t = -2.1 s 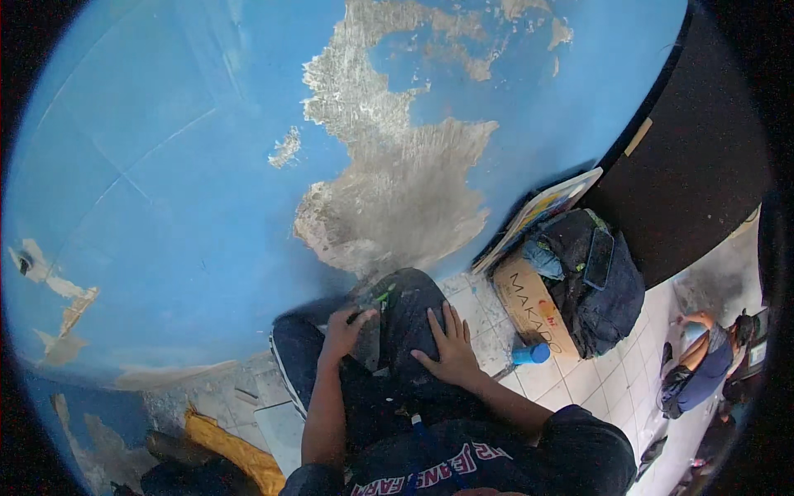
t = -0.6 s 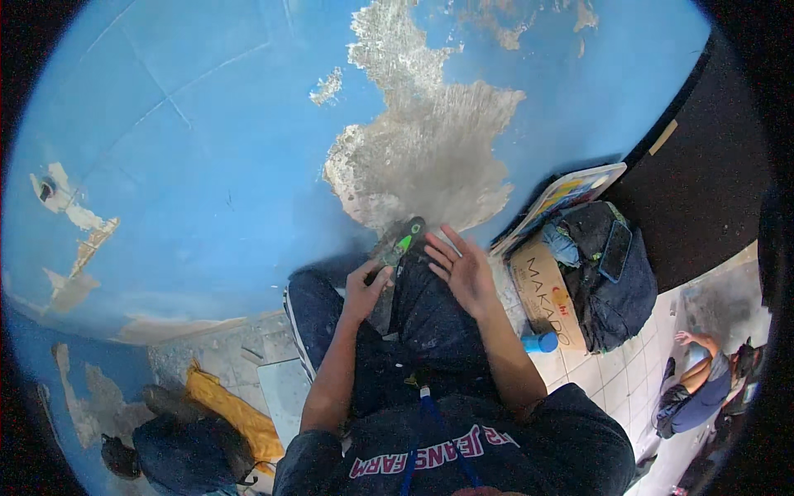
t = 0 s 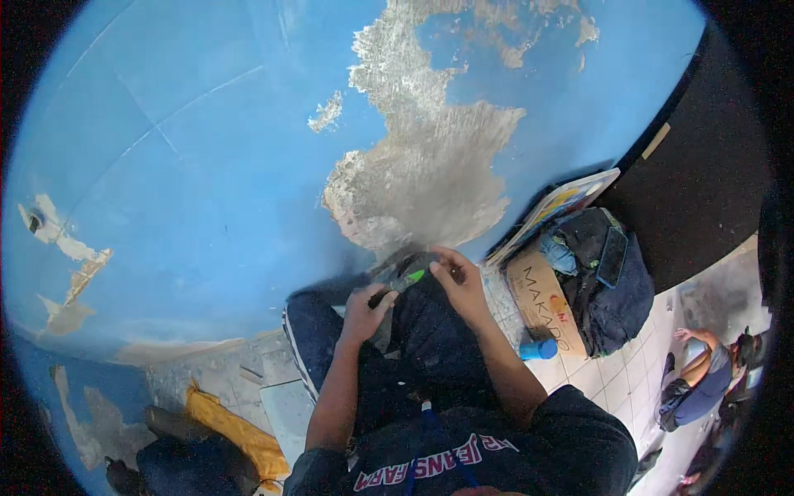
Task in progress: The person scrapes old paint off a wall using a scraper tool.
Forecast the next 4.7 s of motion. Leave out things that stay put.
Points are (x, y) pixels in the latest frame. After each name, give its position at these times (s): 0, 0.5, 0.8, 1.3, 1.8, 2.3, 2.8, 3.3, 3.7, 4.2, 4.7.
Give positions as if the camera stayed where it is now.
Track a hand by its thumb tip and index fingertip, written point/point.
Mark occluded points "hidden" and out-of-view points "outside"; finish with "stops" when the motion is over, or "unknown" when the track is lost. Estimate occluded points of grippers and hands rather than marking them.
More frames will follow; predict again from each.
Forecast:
paint scraper with green and black handle: (397, 284) (404, 306) (419, 301) (478, 210) (465, 217) (466, 218) (471, 216) (472, 211) (473, 210) (469, 218) (462, 225)
left hand: (393, 294)/(387, 295) (395, 310)/(387, 301) (379, 293)/(363, 271) (370, 286)/(371, 290) (359, 269)/(366, 277) stops
right hand: (432, 269)/(432, 253) (423, 322)/(436, 304) (434, 315)/(439, 310) (452, 244)/(478, 220) (434, 248)/(472, 218) (436, 257)/(472, 215) (445, 253)/(477, 209) (448, 250)/(480, 201) (450, 248)/(480, 197) (453, 254)/(485, 204) (442, 270)/(476, 213)

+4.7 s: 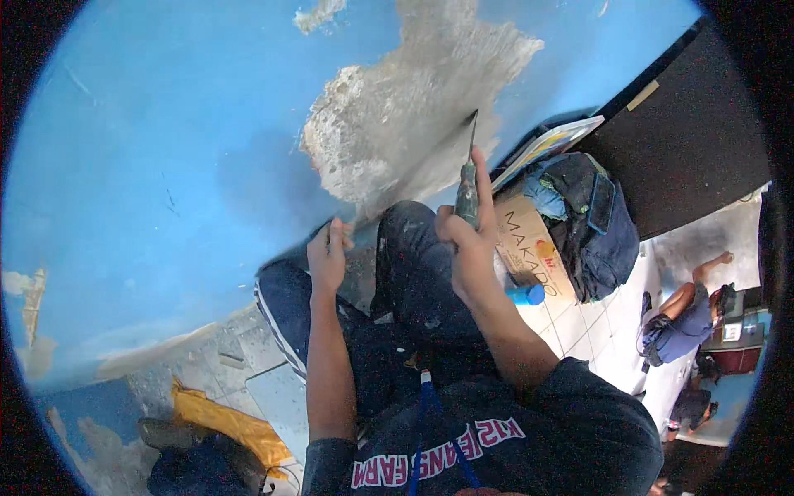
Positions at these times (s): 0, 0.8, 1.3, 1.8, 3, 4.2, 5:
paint scraper with green and black handle: (469, 165) (489, 156) (431, 199) (367, 279) (460, 179) (501, 156) (456, 187)
left hand: (337, 220)/(349, 229) (335, 220)/(348, 230) (339, 229)/(363, 230) (345, 241)/(357, 243) (308, 239)/(329, 237) (310, 234)/(332, 232) (319, 234)/(339, 234)
right hand: (450, 218)/(481, 151) (459, 201)/(489, 136) (408, 252)/(444, 186) (385, 306)/(387, 258) (465, 193)/(469, 174) (487, 175)/(490, 160) (464, 202)/(464, 179)

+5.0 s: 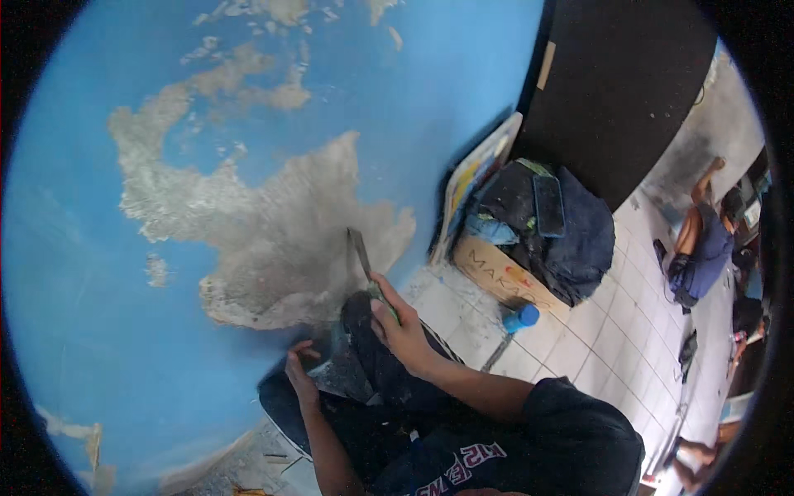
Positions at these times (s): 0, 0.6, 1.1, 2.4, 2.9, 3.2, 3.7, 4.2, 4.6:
paint scraper with green and black handle: (371, 281) (353, 231) (354, 262) hidden (338, 237) (298, 242) (220, 197) (231, 195) (283, 282)
left hand: (288, 350)/(309, 342) (286, 352)/(309, 345) (295, 348)/(314, 343) (312, 317)/(331, 312) (315, 330)/(323, 324) (316, 329)/(326, 327) (313, 337)/(324, 334) stops
right hand: (380, 294)/(379, 268) (364, 264)/(365, 227) (363, 287)/(359, 250) unknown

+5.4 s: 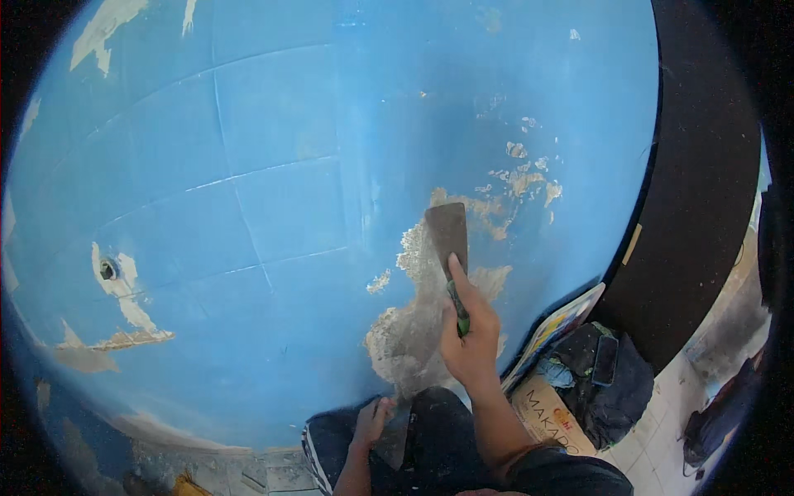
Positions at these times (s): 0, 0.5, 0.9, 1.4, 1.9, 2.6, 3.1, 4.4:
paint scraper with green and black handle: (452, 278) (421, 342) (412, 436) (414, 439) (417, 442) (419, 397) (452, 300) (487, 243)
left hand: (384, 399)/(393, 404) (384, 401)/(391, 410) (386, 398)/(401, 411) (395, 393)/(410, 409) (380, 412)/(401, 424) (376, 391)/(347, 364) (450, 295)/(459, 285) (491, 236)/(485, 227)
right hand: (452, 306)/(458, 263) (429, 372)/(430, 332) (427, 452)/(419, 427) (421, 450)/(417, 428) (421, 457)/(415, 439) (427, 422)/(424, 405) (465, 334)/(483, 289) (479, 270)/(496, 239)

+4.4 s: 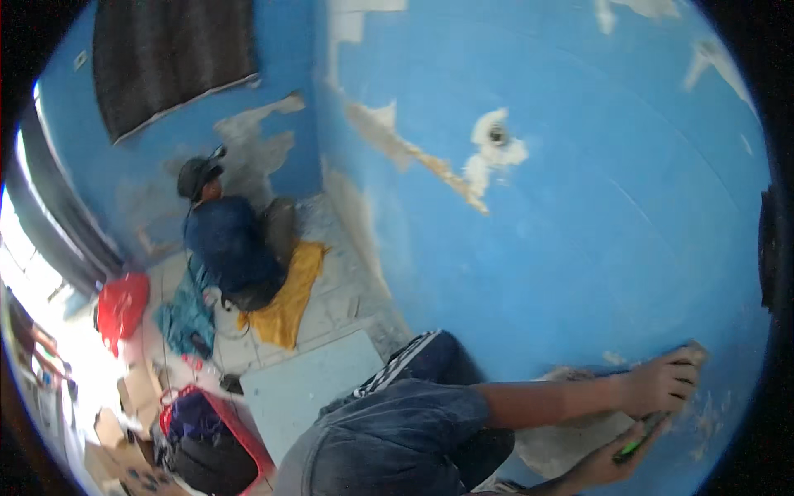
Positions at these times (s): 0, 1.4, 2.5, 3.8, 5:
paint scraper with green and black handle: (655, 415) (448, 390) (432, 373) stops
left hand: (660, 415)/(665, 406) (458, 396)/(449, 403) (444, 378)/(424, 378) (446, 372)/(424, 372) (449, 374)/(427, 375)
right hand: (635, 421)/(659, 420) (461, 455)/(493, 450) (455, 458)/(472, 433) outside outside

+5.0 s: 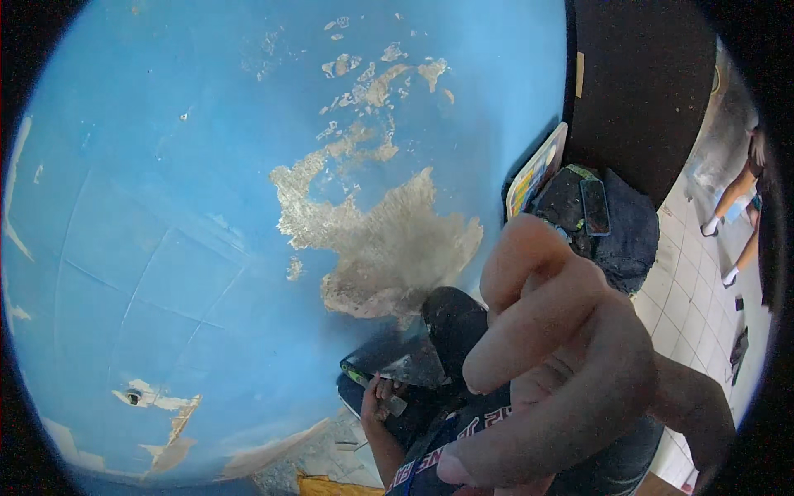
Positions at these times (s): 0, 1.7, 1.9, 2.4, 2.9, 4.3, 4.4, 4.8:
paint scraper with green and black handle: (372, 387) (415, 313) (417, 285) (389, 235) (361, 237) (329, 229) (326, 223) (349, 251)
left hand: (374, 372)/(377, 395) (418, 311)/(416, 297) (400, 301)/(382, 233) (177, 80)/(148, 20) (230, 135)/(188, 80) (328, 230)/(322, 208) (328, 233)/(319, 210) (338, 234)/(328, 208)
right hand: outside/(475, 477) (441, 330)/(434, 302) (449, 318)/(444, 284) (416, 279)/(412, 230) (383, 283)/(378, 236) (346, 271)/(331, 226) (345, 267)/(329, 221) (366, 290)/(348, 247)

